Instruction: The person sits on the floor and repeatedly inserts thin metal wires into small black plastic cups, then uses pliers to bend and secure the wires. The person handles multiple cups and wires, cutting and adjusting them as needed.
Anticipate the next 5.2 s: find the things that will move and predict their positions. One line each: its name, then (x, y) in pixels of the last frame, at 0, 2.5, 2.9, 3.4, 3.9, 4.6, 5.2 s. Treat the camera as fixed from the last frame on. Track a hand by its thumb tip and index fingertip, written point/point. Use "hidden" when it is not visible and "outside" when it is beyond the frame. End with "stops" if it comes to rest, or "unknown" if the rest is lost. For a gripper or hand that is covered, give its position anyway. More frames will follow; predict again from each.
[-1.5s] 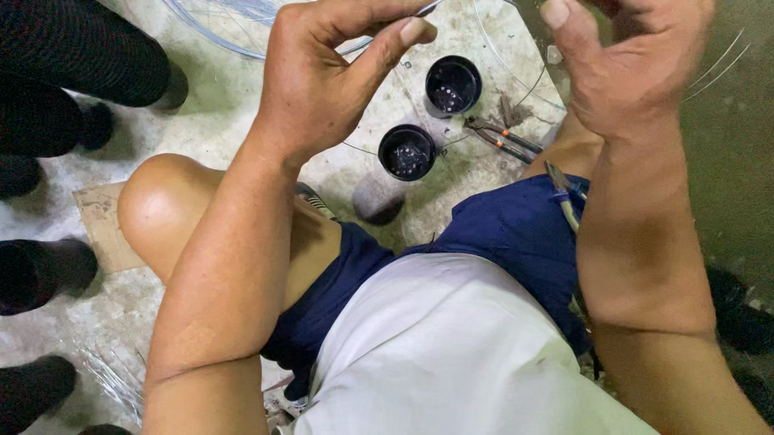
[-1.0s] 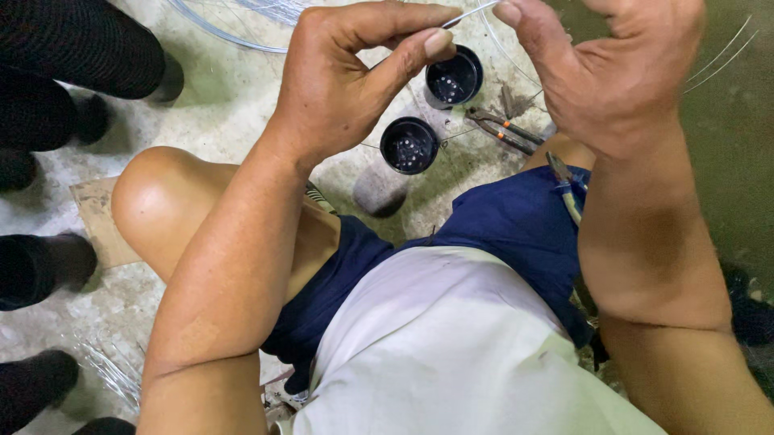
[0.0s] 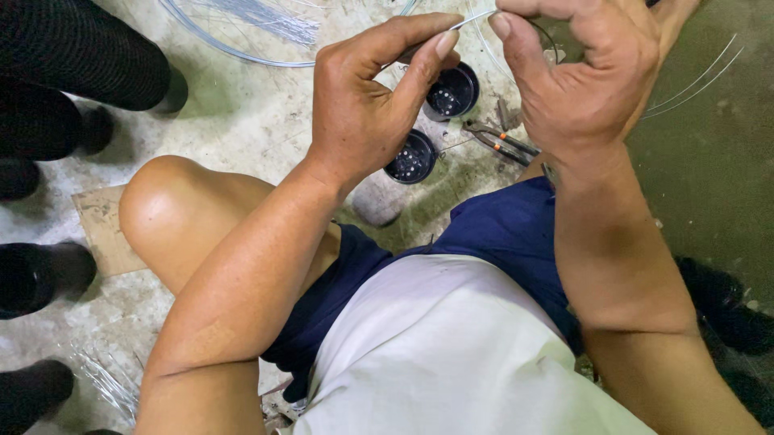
small black plastic cup: (410, 157) (486, 146) (505, 161) (701, 258) (730, 426) hidden hidden
thin metal wire: (476, 17) hidden (685, 113) outside outside hidden hidden
left hand: (443, 42)/(453, 16) (456, 107)/(459, 115) (479, 119)/(477, 128) (488, 176)/(498, 146) (470, 202)/(481, 176) (434, 136)/(442, 100) (415, 147)/(425, 112)

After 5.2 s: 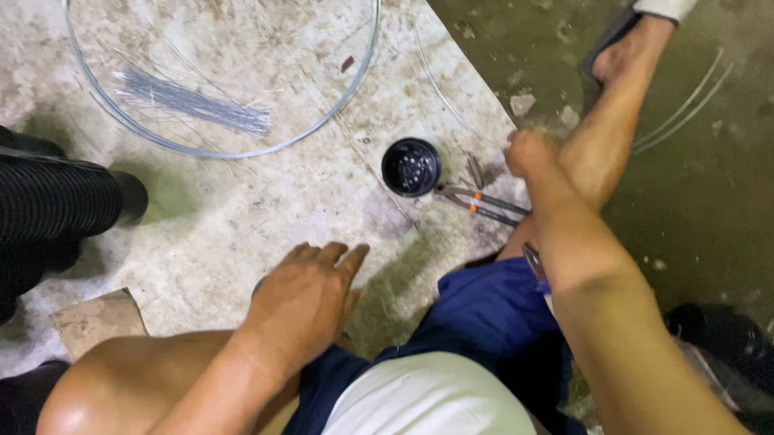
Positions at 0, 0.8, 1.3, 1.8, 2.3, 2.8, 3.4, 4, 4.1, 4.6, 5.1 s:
thin metal wire: (498, 145) (492, 148) (470, 110) (384, 258) (279, 305) (236, 415) (290, 291) (356, 309) (357, 313) (397, 350) (415, 358)
pliers with blue and cream handles: (538, 272) (538, 272) (538, 272) (538, 272) (538, 272) (538, 272) (540, 270) (548, 268) (538, 280) (523, 343) (510, 350)
left hand: (356, 294)/(364, 248) (360, 294)/(369, 250) (367, 290)/(371, 244) (350, 273)/(276, 182) (64, 259)/(75, 192) (64, 264)/(55, 222) (311, 295)/(334, 243) (367, 310)/(394, 258) (371, 311)/(401, 263) (403, 341)/(428, 293) (412, 349)/(436, 309)
right hand: (507, 150)/(509, 142) (489, 150)/(485, 151) (473, 120)/(477, 119) (378, 233)/(371, 229) (324, 248)/(321, 243) (413, 276)/(405, 245) (537, 289)/(562, 259) (534, 282)/(546, 279) (526, 299)/(534, 299) (513, 357)/(521, 335) (501, 361)/(509, 345)

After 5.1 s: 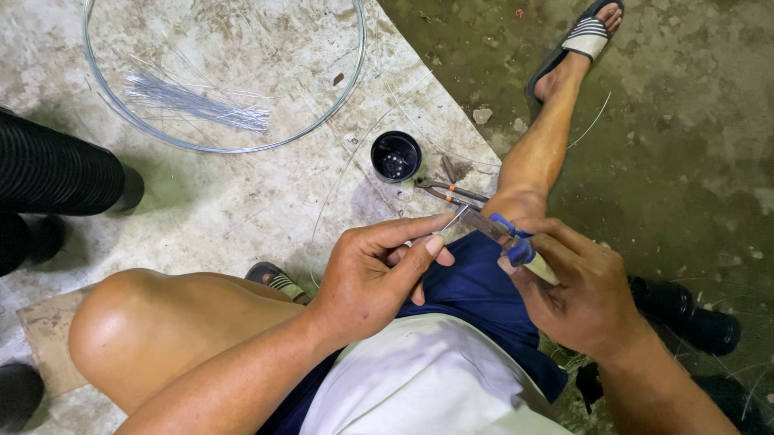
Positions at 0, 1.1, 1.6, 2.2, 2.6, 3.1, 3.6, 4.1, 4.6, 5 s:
thin metal wire: (450, 222) (442, 225) (446, 245) (335, 224) (352, 207) (378, 223) (438, 170) (392, 183) (317, 217) (298, 240)
pliers with blue and cream handles: (513, 242) (495, 256) (495, 275) (501, 215) (492, 213) (494, 152) (594, 112) (459, 246) (368, 291) (364, 310)
left hand: (435, 247)/(452, 217) (442, 242)/(446, 224) (444, 259)/(442, 247) (289, 155)/(292, 149) (134, 220)/(166, 204) (15, 148)/(39, 136) (71, 104)/(76, 102) (334, 64)/outside (252, 16)/outside outside
right hand: (505, 260)/(511, 243) (494, 275)/(500, 257) (484, 318)/(509, 315) (492, 230)/(480, 239) (475, 230)/(478, 236) (462, 154)/(450, 148) (518, 120)/(543, 100) (395, 209)/(396, 186) (354, 253)/(334, 237) (351, 262)/(334, 250)

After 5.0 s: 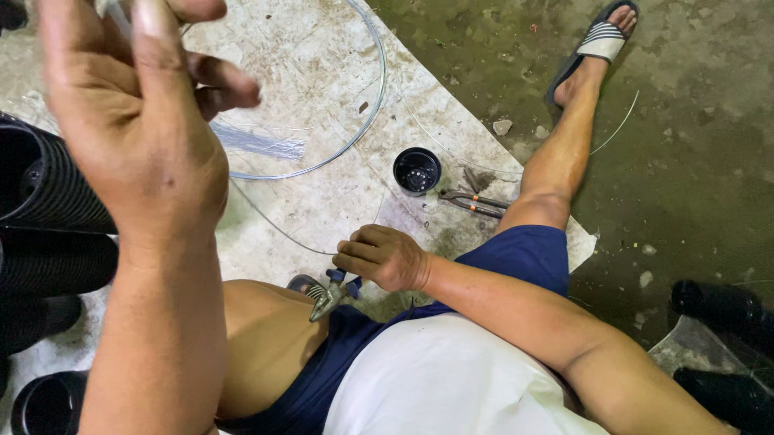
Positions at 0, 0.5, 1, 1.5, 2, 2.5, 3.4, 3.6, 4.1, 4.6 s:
thin metal wire: (290, 237) (323, 212) (391, 162) (418, 165) (409, 171) (403, 173) (406, 197) (416, 201) stops
pliers with blue and cream handles: (336, 288) (355, 245) (498, 109) (507, 102) (493, 115) (471, 128) (473, 214) (473, 218) stops
left hand: (155, 40)/outside (256, 71)/(256, 38) (375, 197)/(385, 166) (388, 206)/(398, 181) (388, 201)/(396, 176) (388, 195)/(393, 174) (402, 210)/(413, 192) (407, 216)/(418, 199) stops
right hand: (355, 267)/(338, 256) (375, 234)/(358, 224) (451, 145)/(445, 119) (451, 128)/(558, 62) (431, 137)/(540, 68) (422, 157)/(429, 145) (471, 227)/(475, 218) (468, 230)/(476, 219) (470, 231)/(481, 223) (477, 236)/(488, 224)

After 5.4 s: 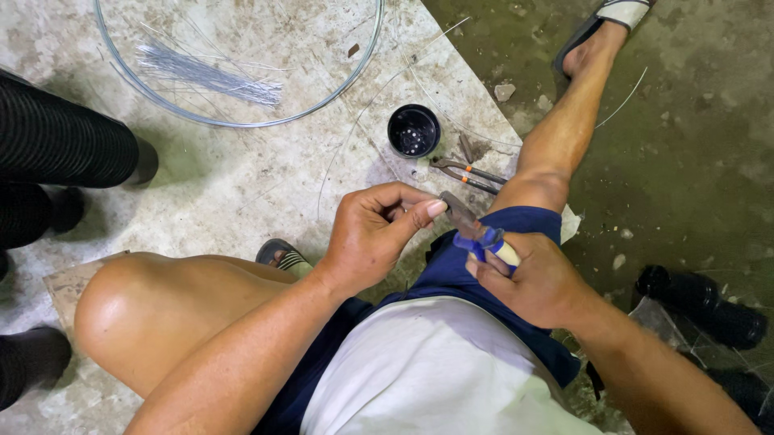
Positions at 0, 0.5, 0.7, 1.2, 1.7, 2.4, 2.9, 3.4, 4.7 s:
thin metal wire: (435, 202) (438, 207) (436, 205) (434, 187) (442, 194) (443, 204) (451, 218) (454, 223) (439, 201)
pliers with blue and cream handles: (479, 237) (477, 247) (471, 241) (548, 231) (537, 258) (536, 255) (498, 255) (490, 256) (531, 237)
left hand: (438, 209)/(435, 210) (436, 218)/(432, 219) (436, 213)/(431, 215) (432, 198)/(437, 192) (442, 209)/(451, 196) (449, 217)/(451, 207) (452, 227)/(450, 223) (452, 236)/(448, 232) (443, 209)/(442, 197)
right hand: (473, 267)/(479, 262) (473, 289)/(503, 280) (468, 279)/(488, 278) (540, 246)/(550, 252) (534, 278)/(552, 277) (536, 272)/(552, 269) (498, 280)/(483, 280) (493, 280)/(478, 275) (522, 254)/(531, 256)

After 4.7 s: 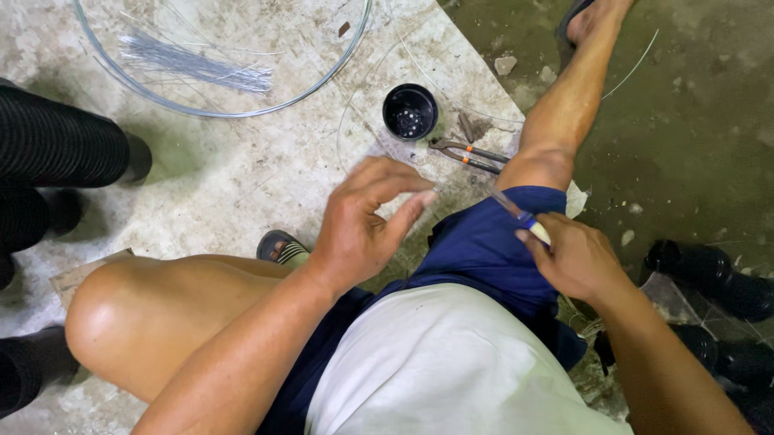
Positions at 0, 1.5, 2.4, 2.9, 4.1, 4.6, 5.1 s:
small black plastic cup: (410, 112) (410, 112) (400, 101) (424, 105) (438, 279) (417, 280) (398, 272)
thin metal wire: (423, 188) (409, 157) (535, 101) (541, 96) (523, 103) (422, 107) (396, 135)
left hand: (427, 197)/(426, 185) (403, 152)/(407, 163) (391, 136)/(394, 137) (402, 101)/(400, 96) (418, 289)/(401, 278) (419, 266)/(427, 249) (411, 257)/(420, 237)
right hand: (519, 239)/(529, 240) (425, 142)/(419, 146) (491, 165)/(488, 158) (491, 175)/(495, 146) (477, 178)/(470, 154) (443, 181)/(429, 161) (435, 211)/(425, 197)

